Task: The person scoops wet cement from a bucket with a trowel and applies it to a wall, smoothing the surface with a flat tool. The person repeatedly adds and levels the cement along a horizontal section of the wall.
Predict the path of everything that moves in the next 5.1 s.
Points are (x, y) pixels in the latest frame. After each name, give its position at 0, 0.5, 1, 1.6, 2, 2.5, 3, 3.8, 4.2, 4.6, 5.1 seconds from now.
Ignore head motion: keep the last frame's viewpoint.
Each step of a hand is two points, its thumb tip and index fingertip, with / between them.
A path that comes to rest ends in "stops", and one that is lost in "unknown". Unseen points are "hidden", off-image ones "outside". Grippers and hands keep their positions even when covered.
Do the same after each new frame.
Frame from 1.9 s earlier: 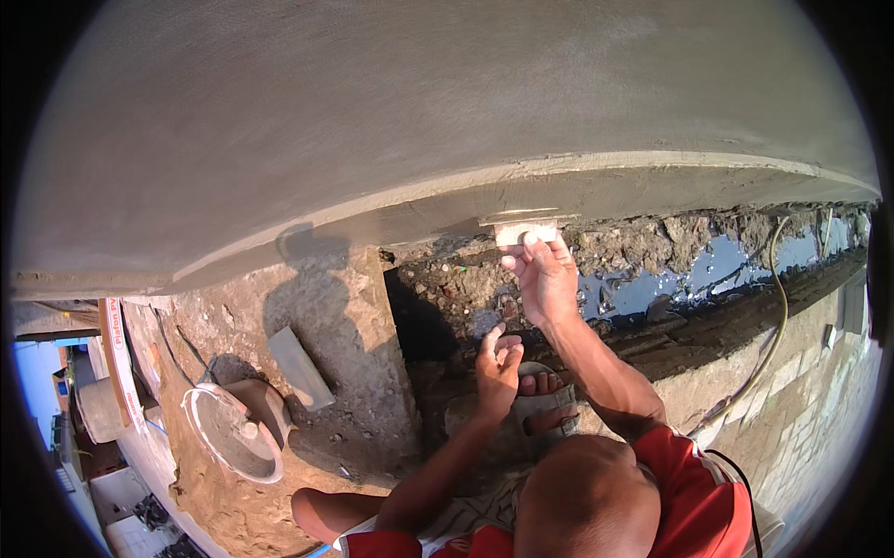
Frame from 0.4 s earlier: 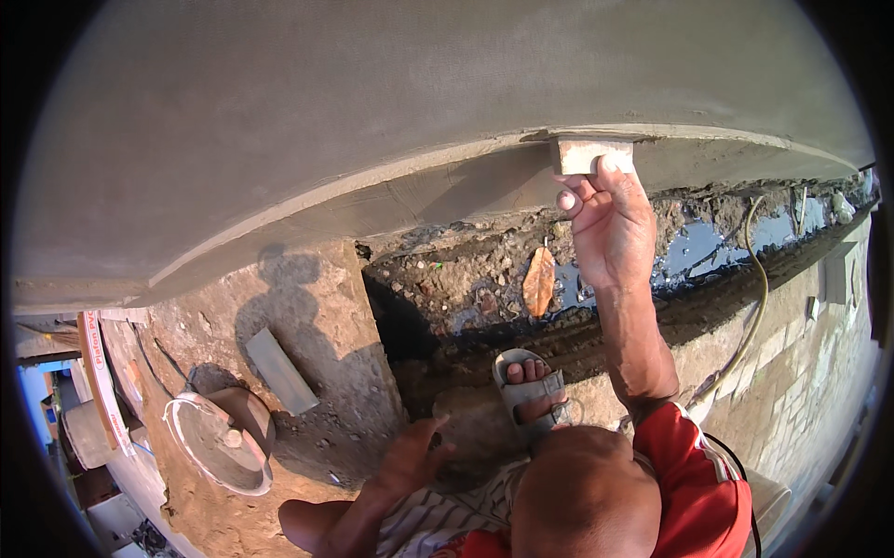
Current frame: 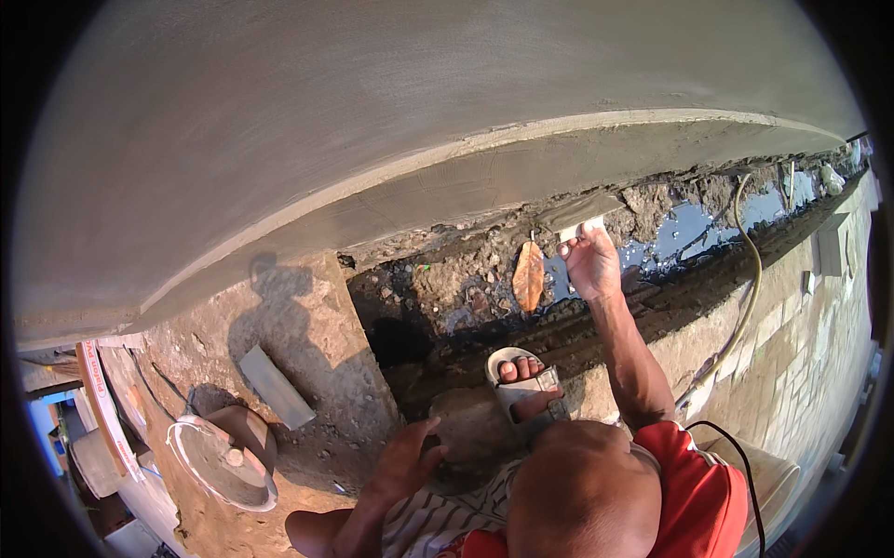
rectangular wooden plastering float: (580, 216) (567, 186) (656, 165) (563, 181) (679, 163) (591, 204) (635, 141) (619, 138) (656, 194) (615, 171) (695, 186)
right hand: (590, 225)/(586, 220) (575, 193)/(576, 186) (661, 185)/(656, 169) (568, 189)/(567, 184) (689, 192)/(678, 160) (597, 210)/(598, 212) (650, 151)/(645, 144) (632, 144)/(627, 138) (656, 200)/(651, 194) (621, 176)/(618, 173) (703, 195)/(698, 185)

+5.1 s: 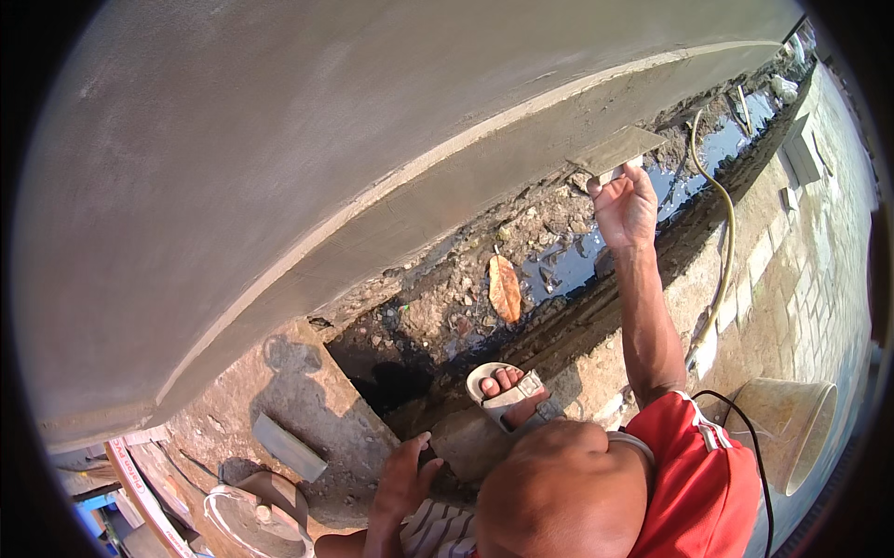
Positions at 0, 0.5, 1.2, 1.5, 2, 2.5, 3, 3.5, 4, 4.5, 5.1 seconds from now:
rectangular wooden plastering float: (616, 153) (566, 151) (629, 137) (646, 103) (493, 203) (592, 174) (560, 156) (578, 179) (547, 184) (304, 410) outside
right hand: (627, 159)/(620, 151) (570, 153)/(568, 151) (639, 144)/(639, 129) (648, 113)/(648, 97) (511, 215)/(510, 191) (597, 183)/(589, 170) (572, 154)/(569, 146) (584, 176)/(581, 173) (583, 206)/(552, 170) (313, 425)/(299, 392) outside

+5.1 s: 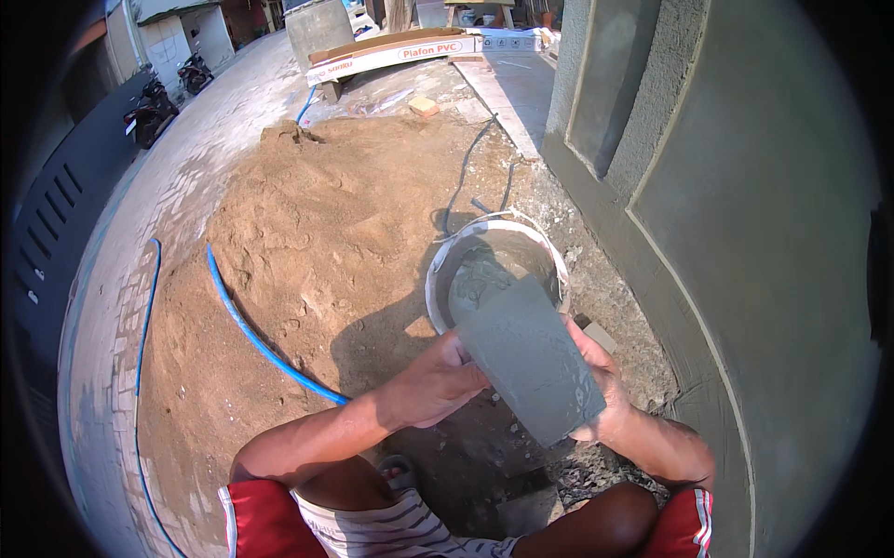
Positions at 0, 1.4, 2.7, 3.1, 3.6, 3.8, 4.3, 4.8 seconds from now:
rectangular wooden plastering float: (531, 360) (388, 257) (442, 262) (472, 246) (496, 252) (503, 251) (501, 247) (477, 219)
pointed metal trowel with wooden handle: hidden (540, 289) (562, 260) (550, 242) (539, 276) (550, 276) (565, 299) (539, 316)
left hand: (501, 374)/(524, 326) (377, 261)/(384, 250) (439, 273)/(433, 249) (482, 267)/(463, 247) (514, 276)/(500, 263) (519, 278)/(504, 263) (516, 266)/(502, 252) (486, 244)/(466, 223)
right hand: (585, 357)/(536, 320) (572, 282)/(572, 276) (593, 293)/(585, 282) (555, 319)/(565, 286) (537, 328)/(561, 308) (546, 331)/(569, 312) (562, 352)/(582, 331) (556, 342)/(556, 337)

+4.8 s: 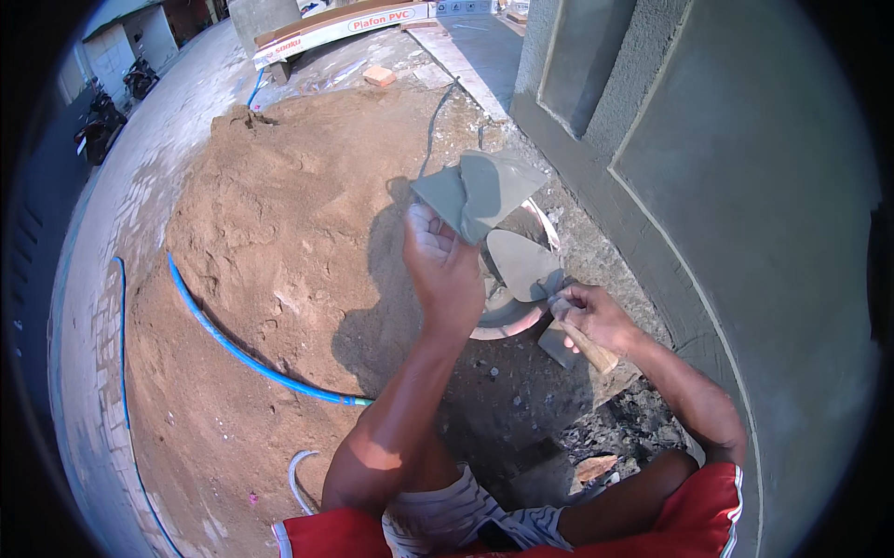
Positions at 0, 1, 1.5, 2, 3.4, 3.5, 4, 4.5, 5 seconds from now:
rectangular wooden plastering float: (476, 191) (688, 417) (692, 503) (687, 494) (721, 508) (692, 496) (709, 490) (752, 514) (691, 506)
pointed metal trowel with wooden handle: (545, 289) (640, 335) hidden hidden hidden hidden hidden hidden hidden
left hand: (489, 218)/(464, 197) (684, 409)/(696, 391) (681, 471)/(679, 458) (636, 451)/(636, 437) (631, 457)/(631, 447) (631, 454)/(631, 446) (630, 454)/(629, 447) (629, 457)/(628, 449) (621, 455)/(621, 449)
right hand: (561, 313)/(559, 308) (697, 425)/(690, 416) (692, 511)/(696, 493) (686, 501)/(689, 495) (718, 512)/(719, 512) (691, 502)/(694, 501) (707, 497)/(709, 496) (748, 522)/(752, 519) (691, 510)/(693, 508)

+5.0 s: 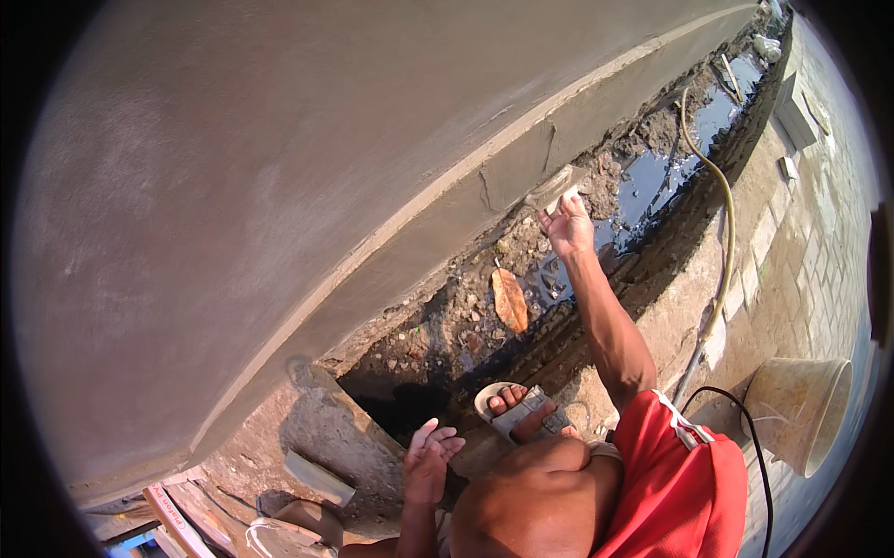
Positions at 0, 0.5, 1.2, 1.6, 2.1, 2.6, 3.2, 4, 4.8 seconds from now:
rectangular wooden plastering float: (557, 190) (553, 141) (560, 176) (572, 136) (603, 162) (583, 144) (583, 178) (658, 86) (607, 116)
left hand: (432, 447)/(434, 423) (438, 446)/(438, 422) (440, 445)/(439, 420) (447, 441)/(448, 417) (443, 438)/(444, 414) (444, 434)/(445, 411) (446, 434)/(447, 410) (446, 428)/(447, 405) (447, 426)/(449, 406)
right hand: (563, 194)/(562, 182) (565, 144)/(569, 139) (569, 177)/(568, 172) (584, 138)/(584, 127) (613, 167)/(609, 153) (590, 144)/(592, 137) (587, 181)/(587, 170) (671, 106)/(660, 86) (614, 118)/(614, 115)

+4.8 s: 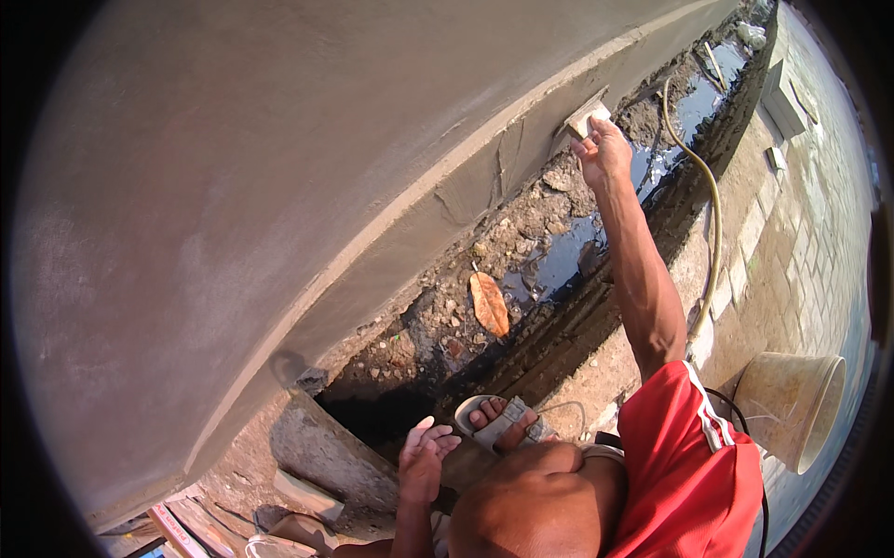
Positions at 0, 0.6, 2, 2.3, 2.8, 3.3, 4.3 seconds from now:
rectangular wooden plastering float: (585, 114) (582, 156) (589, 124) (609, 83) (636, 85) (631, 57) (604, 87)
right hand: (593, 117)/(593, 113) (594, 158)/(589, 150) (598, 124)/(594, 116) (618, 86)/(613, 74) (651, 96)/(645, 83) (641, 56)/(636, 52) (611, 100)/(619, 72)

